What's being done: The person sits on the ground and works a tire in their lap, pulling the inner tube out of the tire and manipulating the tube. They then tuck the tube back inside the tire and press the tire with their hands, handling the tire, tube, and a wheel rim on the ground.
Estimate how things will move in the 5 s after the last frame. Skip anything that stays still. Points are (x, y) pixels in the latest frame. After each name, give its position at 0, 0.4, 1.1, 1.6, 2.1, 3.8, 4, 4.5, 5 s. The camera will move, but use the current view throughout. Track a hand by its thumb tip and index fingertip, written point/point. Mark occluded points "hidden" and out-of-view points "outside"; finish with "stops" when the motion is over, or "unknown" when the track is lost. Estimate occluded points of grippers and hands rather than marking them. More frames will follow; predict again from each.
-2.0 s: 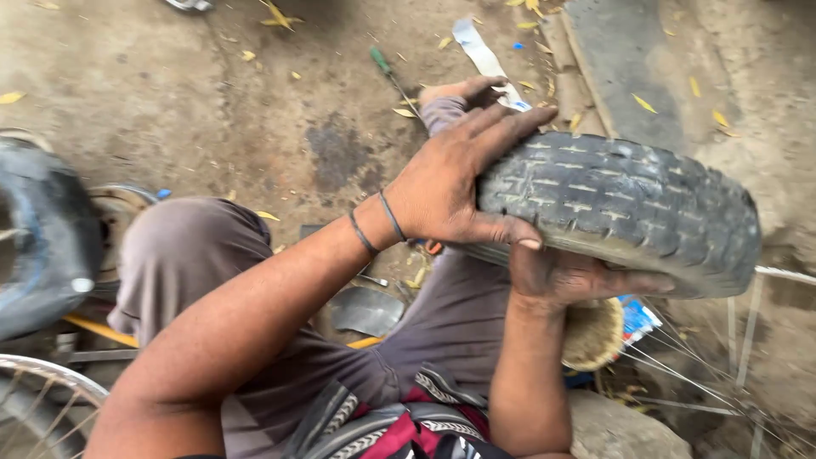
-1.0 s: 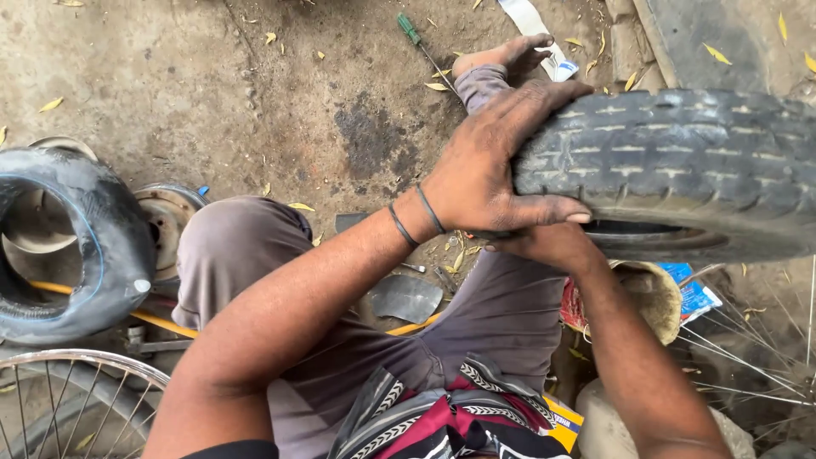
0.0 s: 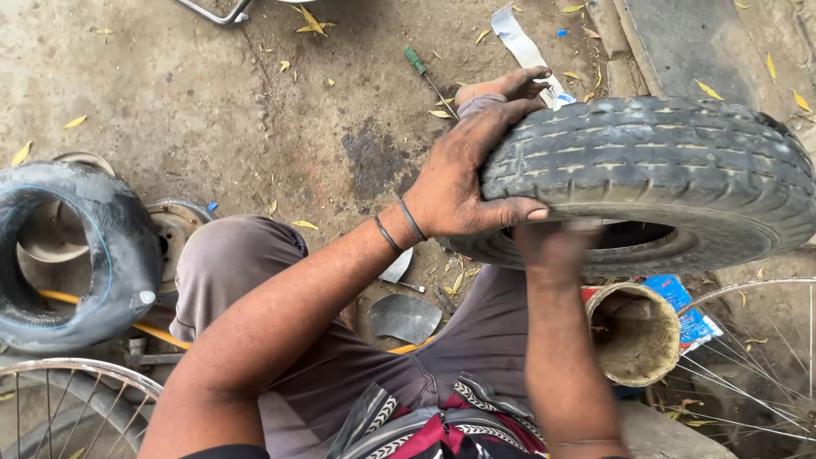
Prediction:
worn treaded tire: (637, 185) (642, 192) (627, 185) (602, 205) (611, 207) (662, 191) (647, 197) (638, 195) (660, 189)
left hand: (537, 216)/(531, 104) (540, 219)/(546, 103) (555, 216)/(555, 81) (563, 214)/(567, 104) (561, 221)/(561, 106) (564, 221)/(554, 104) (556, 222)/(553, 104) (556, 230)/(552, 115) (556, 238)/(555, 117)
right hand: (501, 208)/(512, 167) (469, 246)/(468, 202) (723, 188)/(687, 127) (504, 260)/(504, 212) (518, 236)/(523, 186) (507, 216)/(536, 189) (505, 253)/(510, 192) (497, 263)/(502, 215) (510, 245)/(513, 205)

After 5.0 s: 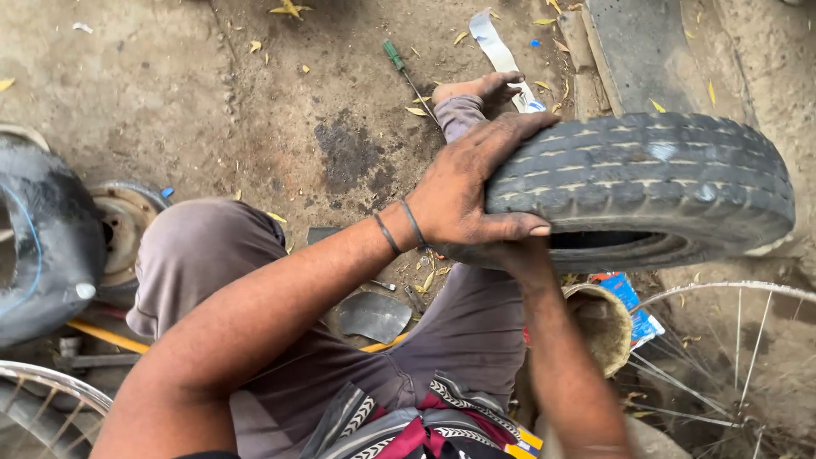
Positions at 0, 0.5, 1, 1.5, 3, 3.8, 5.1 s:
worn treaded tire: (631, 194) (627, 191) (624, 192) (613, 181) (615, 189) (606, 196) (585, 216)
left hand: (541, 236)/(546, 119) (536, 231)/(544, 112) (535, 232)/(552, 110) (553, 250)/(567, 105) (517, 241)/(549, 110) (502, 249)/(541, 119) (544, 241)/(552, 112)
right hand: (486, 242)/(488, 204) (562, 243)/(559, 177) (610, 245)/(574, 172) (576, 202)/(626, 163) (523, 212)/(515, 177) (456, 265)/(458, 223) (484, 238)/(519, 202)

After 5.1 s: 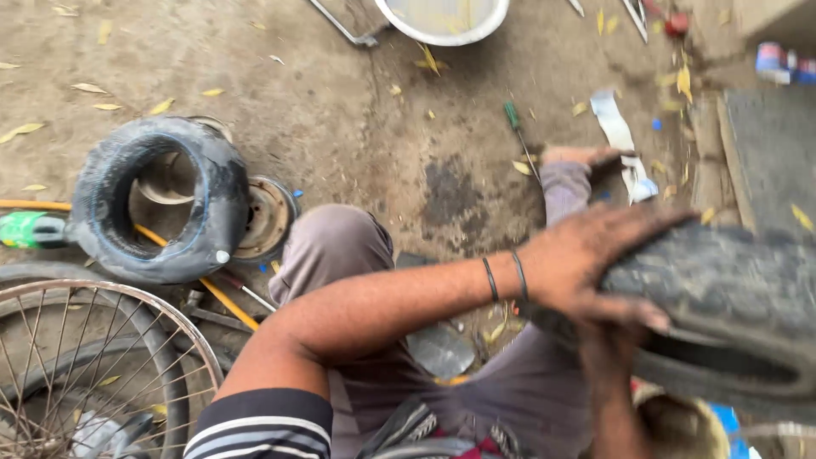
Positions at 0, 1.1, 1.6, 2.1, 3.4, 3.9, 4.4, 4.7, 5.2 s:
worn treaded tire: (701, 312) (684, 298) (570, 215) (481, 189) (495, 198) (477, 184) (470, 208) (491, 213) (485, 215)
left hand: (657, 326)/(690, 206) (648, 315)/(674, 189) unknown
right hand: (573, 307)/(619, 281) (558, 350)/(577, 318) (506, 279)/(532, 242) (597, 194)/(579, 209) (624, 235)/(594, 203) (535, 233)/(563, 178) (508, 243)/(550, 191) (543, 251)/(572, 193) (557, 236)/(572, 202)

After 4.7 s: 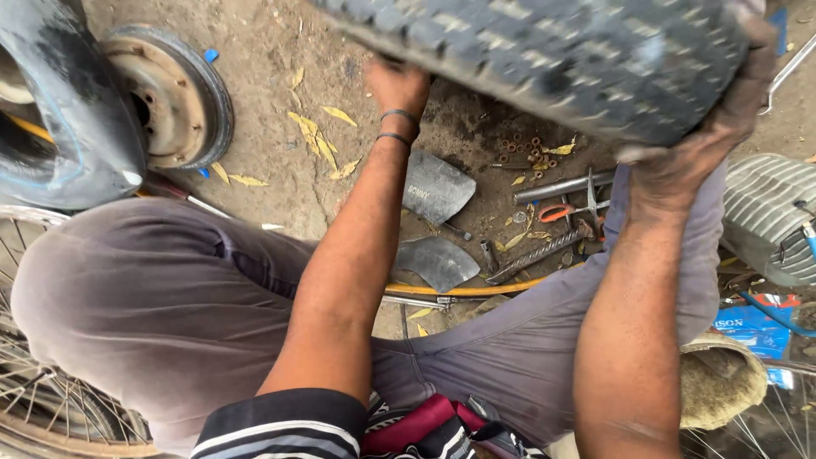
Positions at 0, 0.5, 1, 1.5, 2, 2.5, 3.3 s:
worn treaded tire: (542, 57) (533, 58) (548, 49) (554, 76) (521, 94) (558, 98) (554, 104)
left hand: (427, 38)/(417, 46) (429, 41)/(406, 34) (433, 26)/(405, 34) (504, 86)/(494, 86) (453, 71)/(436, 59) (435, 56)/(417, 54) (404, 156)/(418, 141)
right hand: (614, 167)/(725, 30) (653, 149)/(718, 55) (603, 166)/(745, 34) (569, 170)/(714, 42) (583, 195)/(709, 60) (566, 165)/(722, 69) (583, 143)/(714, 60)

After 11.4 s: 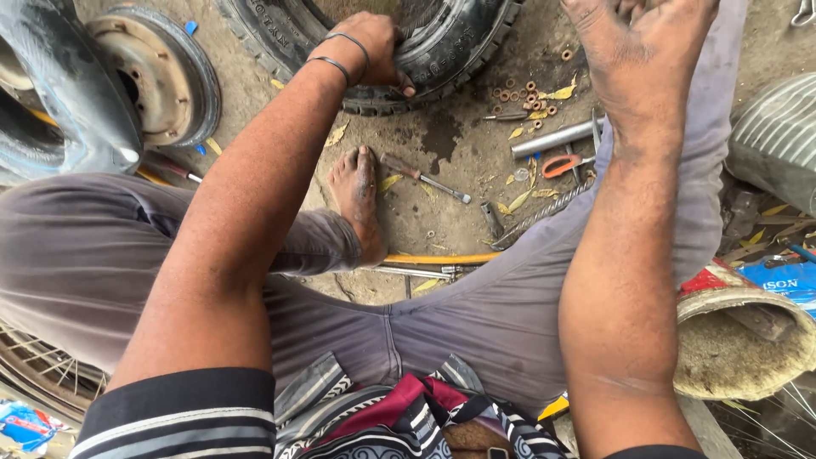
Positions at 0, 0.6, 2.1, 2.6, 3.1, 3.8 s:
worn treaded tire: (372, 19) (370, 26) (375, 24) (363, 1) outside (321, 7)
dark floppy inner tube: hidden hidden outside outside outside (478, 166)
left hand: (410, 93)/(393, 52) (427, 98)/(411, 49) (413, 58)/(418, 67) (424, 31)/(418, 39) (454, 21)/(431, 3) outside
right hand: outside (535, 2)/(557, 3) outside unknown

